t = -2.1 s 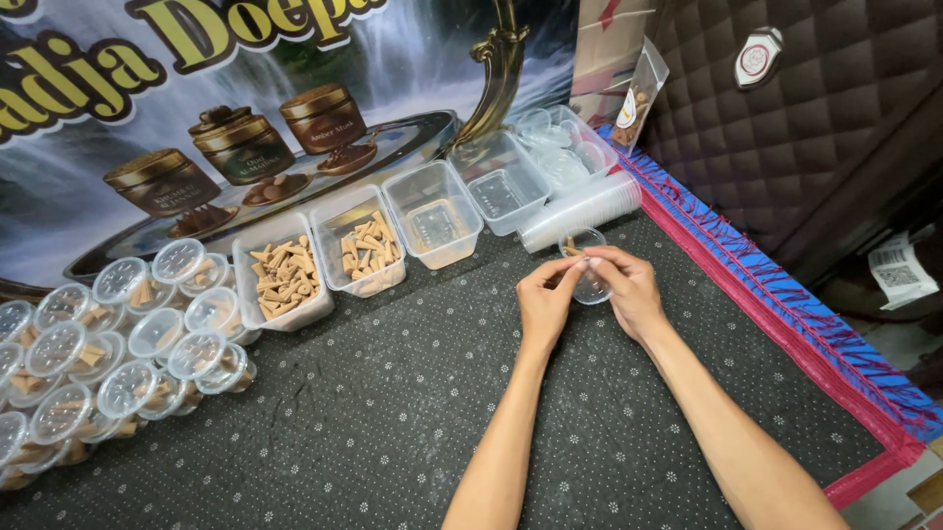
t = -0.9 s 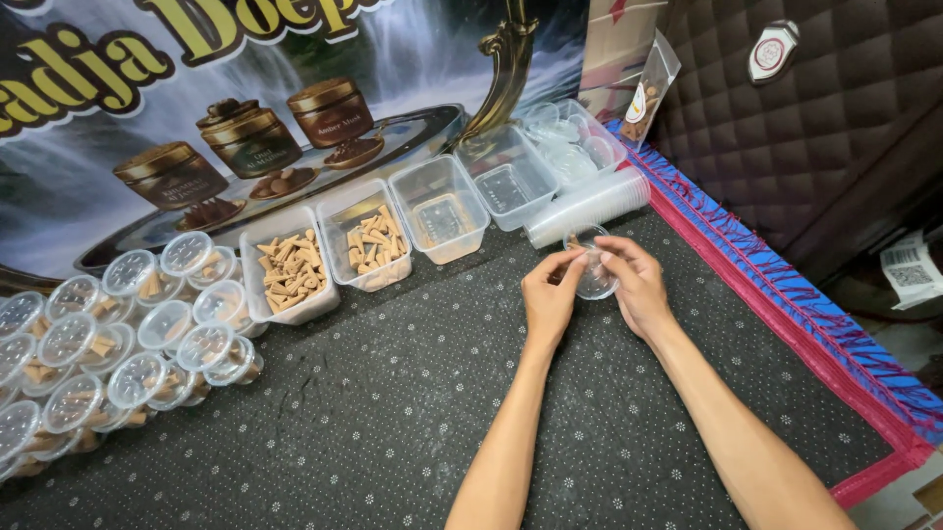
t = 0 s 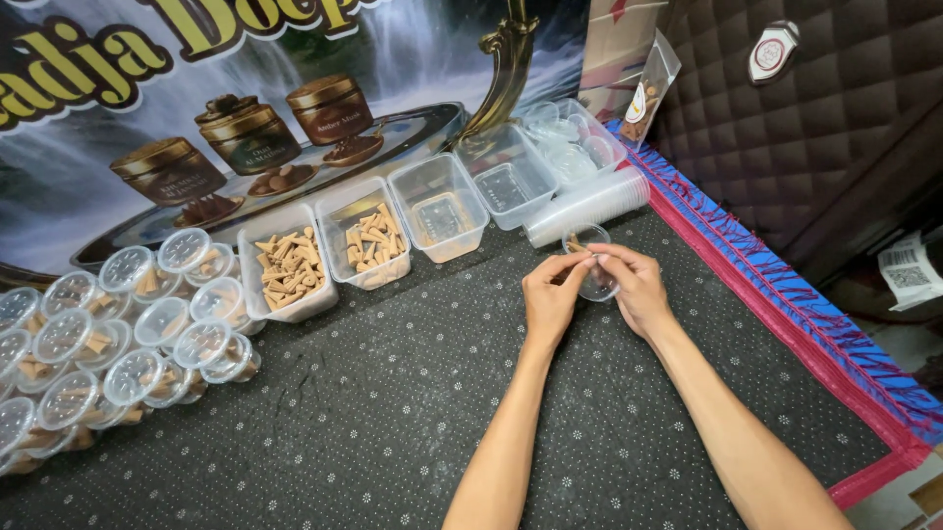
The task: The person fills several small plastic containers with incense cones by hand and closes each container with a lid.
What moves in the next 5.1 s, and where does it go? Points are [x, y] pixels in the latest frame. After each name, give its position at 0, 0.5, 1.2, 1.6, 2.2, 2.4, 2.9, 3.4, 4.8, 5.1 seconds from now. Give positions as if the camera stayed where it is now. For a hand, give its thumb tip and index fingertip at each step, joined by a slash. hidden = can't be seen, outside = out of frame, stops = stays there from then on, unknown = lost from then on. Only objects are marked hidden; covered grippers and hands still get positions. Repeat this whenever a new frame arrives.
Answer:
small clear plastic cup with incense cones: [586, 241] [586, 247] [587, 264] [580, 265] [579, 254] [575, 258] [576, 261] [583, 269] stops
round clear plastic lid: [597, 278] [651, 241] [589, 255] [580, 256] [579, 244] [575, 249] [576, 254] [583, 262] [582, 269] [581, 260]
left hand: [594, 261]/[592, 252] [601, 274]/[583, 255] [603, 281]/[579, 232] [594, 267]/[570, 233] [574, 261]/[555, 227] [569, 255]/[553, 235] [564, 255]/[554, 233] [570, 257]/[570, 238] [566, 255]/[567, 248] [576, 264]/[568, 236]
right hand: [600, 257]/[591, 245] [668, 225]/[674, 219] [600, 258]/[588, 233] [591, 266]/[577, 243] [595, 250]/[602, 242] [583, 257]/[592, 237] [583, 260]/[588, 240] [573, 278]/[583, 240] [575, 283]/[580, 247] [578, 275]/[584, 246]

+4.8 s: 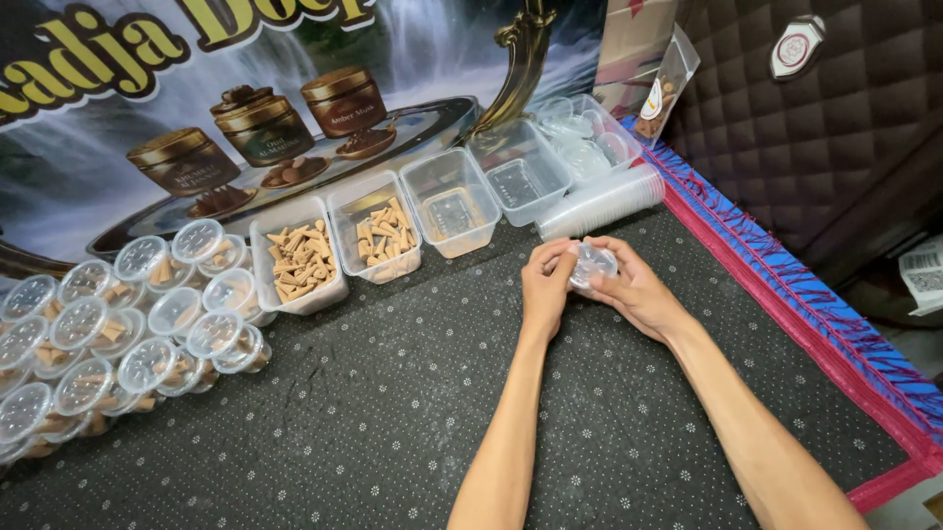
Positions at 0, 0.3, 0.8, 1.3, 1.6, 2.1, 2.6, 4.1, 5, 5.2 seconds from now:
small clear plastic cup with incense cones: [592, 271] [591, 264] [591, 268] [589, 264] [593, 271] [586, 264] [591, 264] [585, 261] [368, 328] [240, 329]
round clear plastic lid: [592, 265] [591, 257] [591, 262] [589, 258] [593, 265] [585, 258] [591, 257] [584, 256] [363, 320] [231, 320]
left hand: [576, 251]/[577, 244] [586, 260]/[578, 232] [574, 246]/[578, 242] [575, 248]/[570, 242] [579, 246]/[584, 246] [570, 247]/[568, 243] [588, 260]/[577, 231] [571, 251]/[563, 238] [352, 342]/[340, 306] [222, 351]/[192, 315]
right hand: [584, 280]/[590, 243] [587, 271]/[594, 242] [584, 278]/[588, 243] [590, 268]/[596, 247] [580, 285]/[587, 240] [590, 270]/[597, 246] [583, 278]/[592, 241] [589, 272]/[596, 242] [356, 357]/[351, 295] [223, 354]/[234, 302]

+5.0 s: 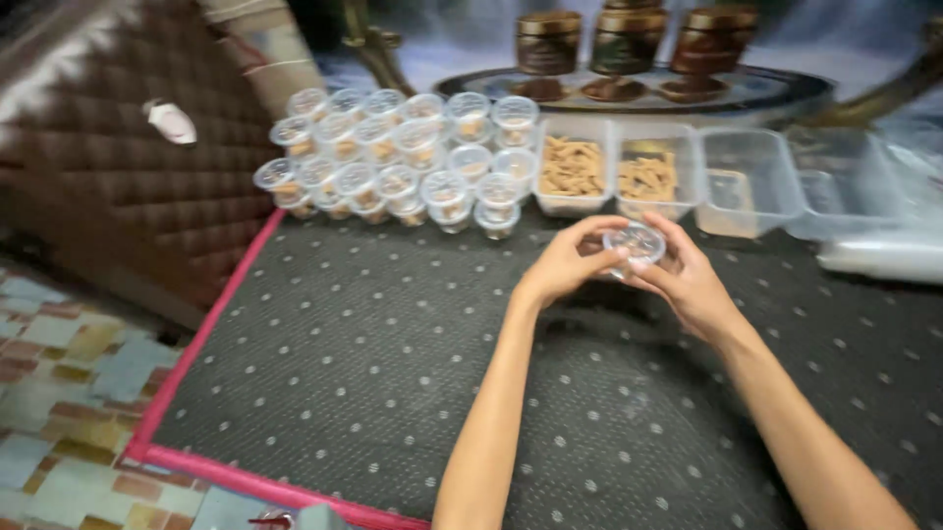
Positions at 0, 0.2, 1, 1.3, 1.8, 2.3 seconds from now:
small clear plastic cup with incense cones: [632, 252] [535, 197] [460, 147] stops
round clear plastic lid: [634, 243] [534, 187] [459, 138] stops
left hand: [629, 254]/[628, 219] [531, 205]/[519, 167] [461, 150]/[449, 138] [449, 144]/[441, 140] [610, 231]/[605, 235] [616, 237]/[621, 238]
right hand: [630, 267]/[644, 215] [534, 208]/[554, 172] [469, 152]/[468, 134] [487, 156]/[485, 135] [598, 237]/[590, 231] [618, 241]/[607, 226]

